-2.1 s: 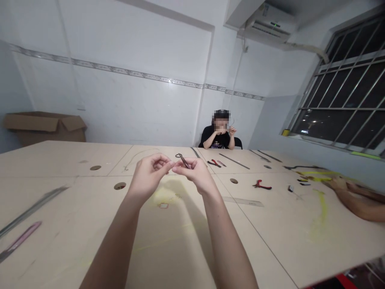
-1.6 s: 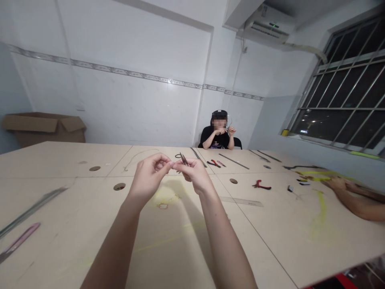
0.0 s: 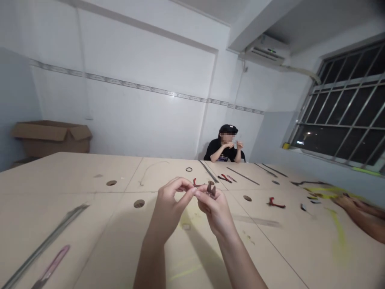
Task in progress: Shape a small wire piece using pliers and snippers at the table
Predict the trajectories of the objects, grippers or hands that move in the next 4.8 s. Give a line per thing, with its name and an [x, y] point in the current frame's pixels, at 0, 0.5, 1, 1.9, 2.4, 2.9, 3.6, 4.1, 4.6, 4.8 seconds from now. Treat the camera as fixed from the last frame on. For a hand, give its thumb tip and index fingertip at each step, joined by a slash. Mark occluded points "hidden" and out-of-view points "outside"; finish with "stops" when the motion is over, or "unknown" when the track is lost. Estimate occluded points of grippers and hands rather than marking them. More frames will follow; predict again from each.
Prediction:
small thread snips: [211, 190] [221, 199] [251, 200] [244, 189] [245, 200] [241, 203] [235, 207] [236, 208] [250, 189] [251, 203]
clear plastic ruler: [256, 221] [256, 221] [256, 221] [256, 221] [256, 221] [256, 221] [260, 224] [262, 224] [263, 187] [271, 198]
small bent wire piece: [196, 189] [202, 192] [237, 191] [226, 186] [214, 189] [212, 185] [206, 181] [207, 183] [212, 186] [224, 193]
left hand: [196, 187]/[195, 192] [200, 192]/[203, 196] [237, 193]/[238, 193] [226, 186]/[222, 189] [217, 186]/[211, 189] [213, 182]/[210, 186] [208, 180]/[203, 183] [209, 182]/[205, 184] [217, 185]/[211, 188] [228, 189]/[223, 193]
right hand: [196, 190]/[196, 194] [203, 195]/[205, 197] [237, 198]/[237, 197] [234, 185]/[230, 188] [242, 202]/[244, 202] unknown

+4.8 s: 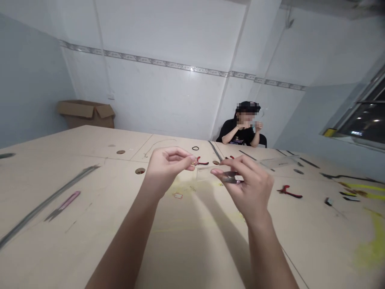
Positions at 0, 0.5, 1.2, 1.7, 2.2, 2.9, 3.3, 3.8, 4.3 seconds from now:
small thread snips: [229, 177] [232, 179] [235, 180] [234, 179] [233, 178] [233, 176] [231, 170] [256, 183] hidden
clear plastic ruler: hidden [256, 171] [253, 171] [254, 171] [256, 170] [263, 169] [260, 169] [281, 209] [283, 222]
small bent wire piece: [195, 161] [202, 165] [204, 168] [204, 168] [203, 167] [206, 168] [199, 156] [195, 156] [195, 157]
left hand: [200, 157]/[195, 161] [205, 163]/[201, 168] [207, 166]/[202, 170] [206, 165]/[202, 169] [207, 165]/[203, 169] [209, 164]/[205, 170] [204, 158]/[200, 162] [198, 152]/[195, 156] [198, 154]/[196, 157]
right hand: [214, 169]/[220, 166] [214, 169]/[226, 169] [218, 170]/[230, 172] [217, 170]/[230, 174] [215, 169]/[229, 173] [217, 170]/[231, 175] [219, 167]/[230, 172] [253, 179]/[258, 185] unknown

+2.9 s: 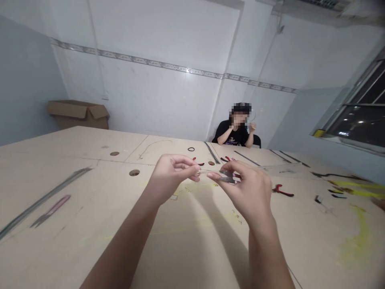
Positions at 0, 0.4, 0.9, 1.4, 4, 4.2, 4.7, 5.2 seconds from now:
small thread snips: [226, 177] [225, 172] [250, 183] hidden [250, 210] [243, 208] [221, 183] [219, 181]
clear plastic ruler: [253, 171] [249, 171] [274, 209] [277, 223] stops
small bent wire piece: [199, 170] [193, 158] [189, 159] [189, 159] hidden hidden hidden hidden
left hand: [202, 167]/[199, 172] [197, 160]/[194, 165] [192, 155]/[189, 158] [192, 157]/[190, 160] [142, 202]/[139, 203] [151, 201]/[151, 203] [163, 197]/[166, 199] [161, 199]/[163, 202]
right hand: [210, 172]/[225, 176] [212, 169]/[224, 174] [247, 180]/[252, 185] unknown

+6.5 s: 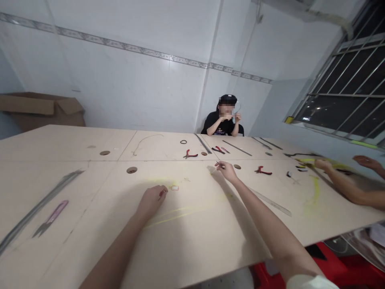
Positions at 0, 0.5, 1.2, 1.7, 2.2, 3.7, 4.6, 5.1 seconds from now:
small thread snips: [220, 165] [269, 140] [208, 153] [214, 152] [217, 155] [212, 154] [203, 158] [207, 154]
small bent wire piece: hidden hidden [188, 155] [191, 153] [198, 157] [200, 154] [189, 152] [193, 151]
left hand: [165, 192]/[167, 194] [166, 193]/[168, 195] [188, 155]/[188, 162] [190, 155]/[187, 158] [201, 158]/[196, 163] [200, 154]/[201, 155] [190, 152]/[192, 150] [195, 150]/[194, 149]
right hand: [216, 165]/[216, 166] [252, 134]/[251, 132] [193, 152]/[193, 152] [199, 151]/[194, 151] [199, 156]/[196, 154] [198, 153]/[196, 156] [191, 154]/[190, 157] [195, 151]/[195, 155]

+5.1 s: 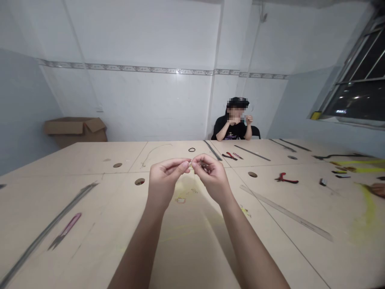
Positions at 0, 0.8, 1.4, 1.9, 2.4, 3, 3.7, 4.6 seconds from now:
small thread snips: [205, 166] [203, 168] [204, 166] [237, 179] [252, 185] [240, 182] [207, 172] [206, 175]
clear plastic ruler: [284, 211] [284, 211] [284, 211] [284, 211] [282, 218] [256, 191] [230, 165] [227, 168]
small bent wire piece: [190, 163] [188, 164] [189, 166] [189, 165] [185, 165] [182, 166] [188, 171] [186, 172]
left hand: [191, 162]/[191, 161] [190, 162]/[188, 166] [189, 164]/[187, 166] [191, 165]/[189, 168] [186, 165]/[184, 167] [186, 165]/[181, 167] [190, 169]/[185, 170] [189, 168]/[186, 170]

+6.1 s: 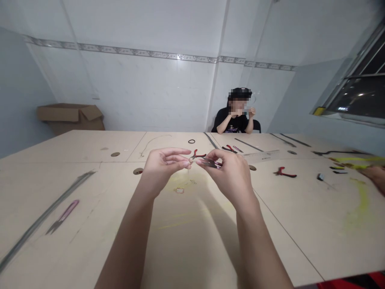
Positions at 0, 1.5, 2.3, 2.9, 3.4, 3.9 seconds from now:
small thread snips: [210, 163] [208, 163] [207, 163] [222, 152] [249, 174] hidden
clear plastic ruler: [235, 161] [235, 160] [232, 161] [253, 160] [283, 196] [291, 201]
small bent wire piece: [190, 161] [190, 160] [190, 161] [187, 158] [183, 152] [183, 154]
left hand: [194, 162]/[191, 152] [193, 157]/[192, 160] [193, 158]/[192, 158] [189, 154]/[189, 161] [184, 152]/[182, 155] [185, 153]/[184, 156]
right hand: [199, 160]/[207, 165] [197, 161]/[204, 166] [196, 161]/[204, 167] [212, 154]/[219, 160] [245, 174]/[249, 179] unknown

